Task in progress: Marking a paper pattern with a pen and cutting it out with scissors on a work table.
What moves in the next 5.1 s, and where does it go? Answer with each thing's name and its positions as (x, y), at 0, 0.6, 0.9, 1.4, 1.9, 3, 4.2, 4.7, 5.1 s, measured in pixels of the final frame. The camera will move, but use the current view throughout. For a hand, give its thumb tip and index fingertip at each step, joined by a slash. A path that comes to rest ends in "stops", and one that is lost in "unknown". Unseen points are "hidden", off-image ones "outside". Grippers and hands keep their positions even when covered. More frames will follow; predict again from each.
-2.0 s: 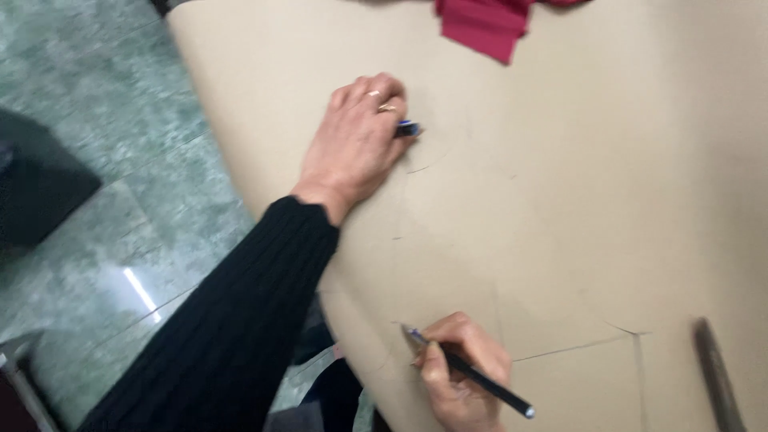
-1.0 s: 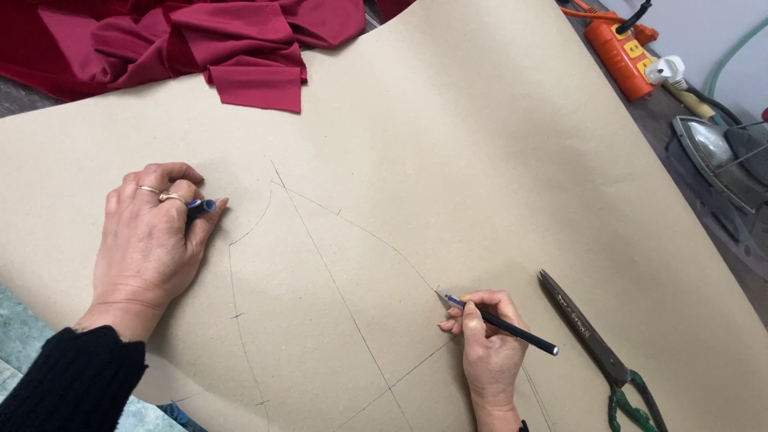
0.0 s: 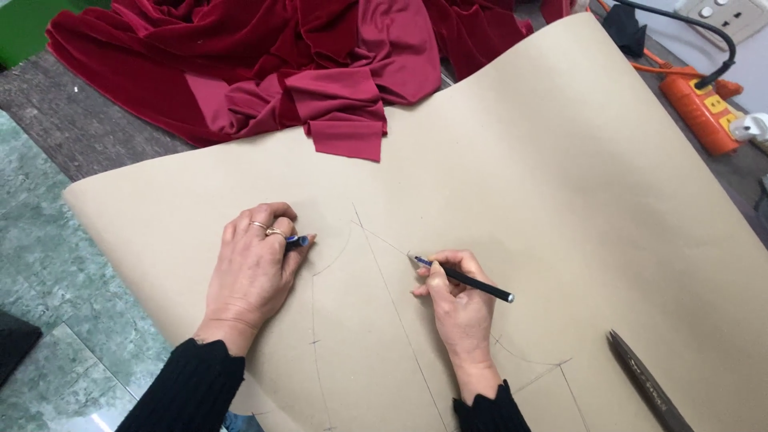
black pen: (463, 278) (465, 276) (472, 269) (447, 273) (426, 281) outside outside stops
blue pen cap: (296, 241) (298, 243) (331, 273) (376, 272) (390, 286) outside outside hidden hidden
green-handled scissors: (654, 390) (654, 390) (654, 390) (654, 390) (654, 390) (654, 390) (646, 408) (682, 418) (695, 409)
left hand: (309, 241)/(291, 235) (310, 241)/(293, 236) (335, 272)/(328, 270) (378, 282)/(369, 274) (397, 297)/(379, 288) (378, 279)/(354, 254) (443, 325)/(432, 283) (519, 371)/(512, 343) (568, 400)/(537, 352)
right hand: (434, 266)/(431, 264) (434, 266)/(430, 265) (441, 258)/(440, 256) (412, 273)/(407, 267) (477, 251)/(464, 248) outside outside/(675, 415) outside outside

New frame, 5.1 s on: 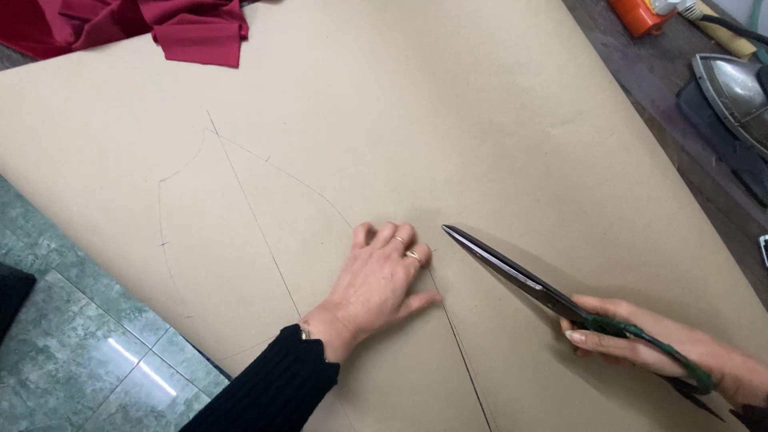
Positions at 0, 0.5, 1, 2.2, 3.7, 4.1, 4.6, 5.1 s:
green-handled scissors: (564, 306) (560, 302) (563, 321) (450, 310) (457, 303) (459, 306) (454, 310) (461, 312)
brown pattern paper sheet: (384, 204) (384, 204) (380, 215) (397, 212) stops
left hand: (441, 304)/(420, 263) (478, 399)/(462, 339) (501, 402)/(473, 360) (299, 246)/(274, 207) (317, 245)/(299, 196) stops
right hand: (562, 334)/(571, 344) (571, 313)/(569, 343) (584, 322)/(562, 365) (485, 311)/(468, 364) (490, 320)/(501, 354) (489, 322)/(496, 359) (484, 325)/(497, 363) (493, 329)/(493, 370)

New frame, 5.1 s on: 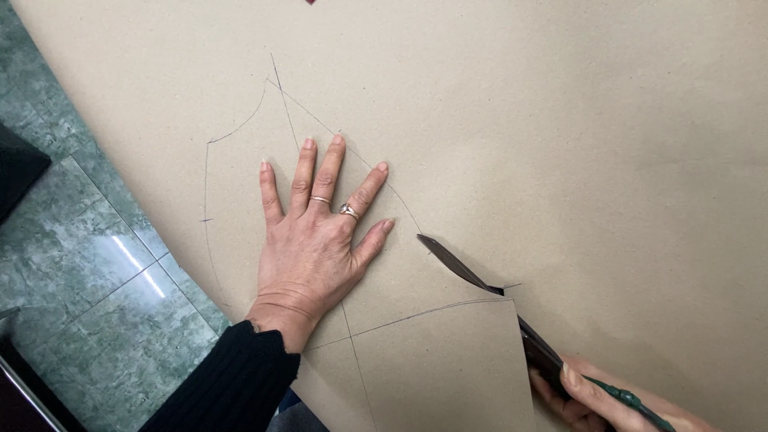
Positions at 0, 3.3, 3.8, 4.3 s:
green-handled scissors: (534, 343) (489, 294) (506, 301) (508, 314)
brown pattern paper sheet: (444, 198) (454, 201) (449, 213) (440, 214)
right hand: (559, 368)/(540, 406) (529, 385)/(523, 389) (532, 431)/(524, 373) outside/(519, 406)

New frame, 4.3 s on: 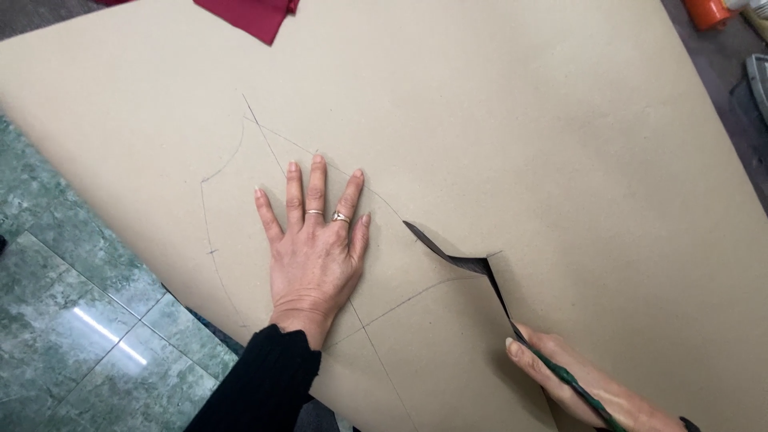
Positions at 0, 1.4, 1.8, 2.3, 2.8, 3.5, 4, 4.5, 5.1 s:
green-handled scissors: (488, 276) (487, 273) (487, 277) (485, 274) (480, 272) (471, 270) (477, 275) (478, 283) (484, 284)
brown pattern paper sheet: (414, 204) (420, 192) stops
right hand: outside/(514, 351) (509, 344)/(526, 350) (514, 339)/(515, 320) (521, 337)/(514, 322) (578, 318)/(503, 323) (559, 322)/(525, 340) (594, 377)/(531, 351) (495, 339)/(480, 308) (508, 345)/(511, 334)

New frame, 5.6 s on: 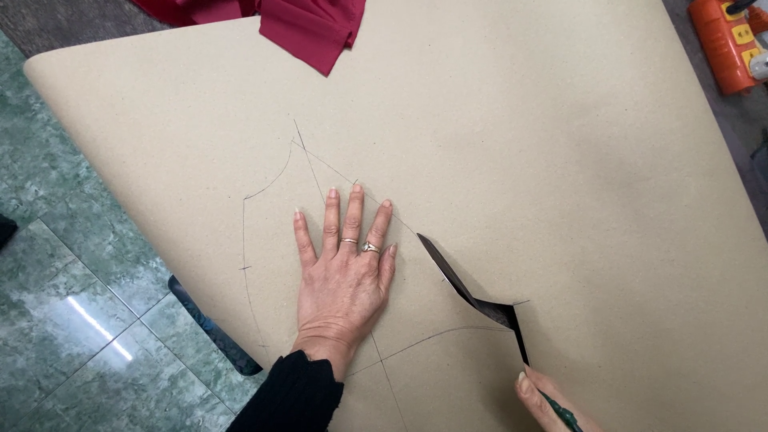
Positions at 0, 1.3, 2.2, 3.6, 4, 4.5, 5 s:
right hand: (527, 376)/(522, 383) (511, 363)/(520, 354) (515, 361)/(523, 346) (506, 352)/(501, 330) (506, 347)/(494, 350) (508, 342)/(481, 324) (507, 339)/(492, 354)

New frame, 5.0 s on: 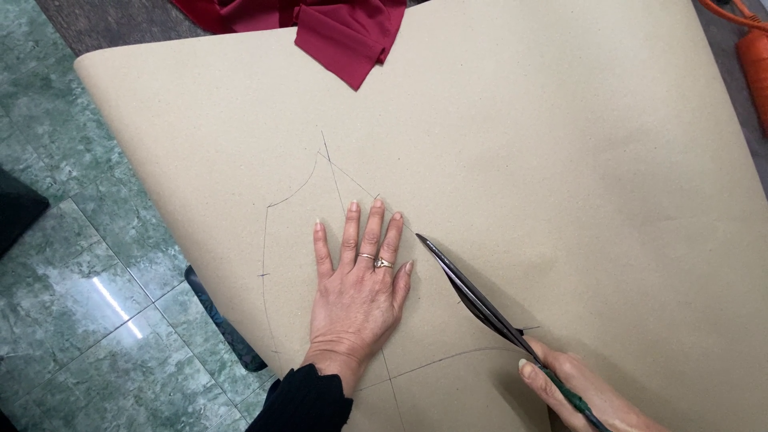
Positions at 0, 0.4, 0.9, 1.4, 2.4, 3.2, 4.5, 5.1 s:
green-handled scissors: (509, 331) (509, 325) (509, 321) (505, 309) (504, 304) (492, 299) (489, 286) (475, 275)
brown pattern paper sheet: (468, 228) (473, 221) (470, 220) (474, 218) (469, 212) (468, 211) (459, 201) (461, 202)
left hand: (410, 267)/(400, 213) (411, 266)/(382, 210) (412, 265)/(384, 211) (410, 264)/(380, 213) (408, 265)/(378, 216) (405, 267)/(376, 218) (356, 235)/(345, 182) (356, 237)/(341, 182)
right hand: (519, 363)/(501, 376) (526, 360)/(500, 321) (527, 355)/(509, 326) (525, 339)/(511, 312) (521, 334)/(497, 304) (495, 327)/(478, 298) (505, 311)/(486, 292) (470, 301)/(459, 281)

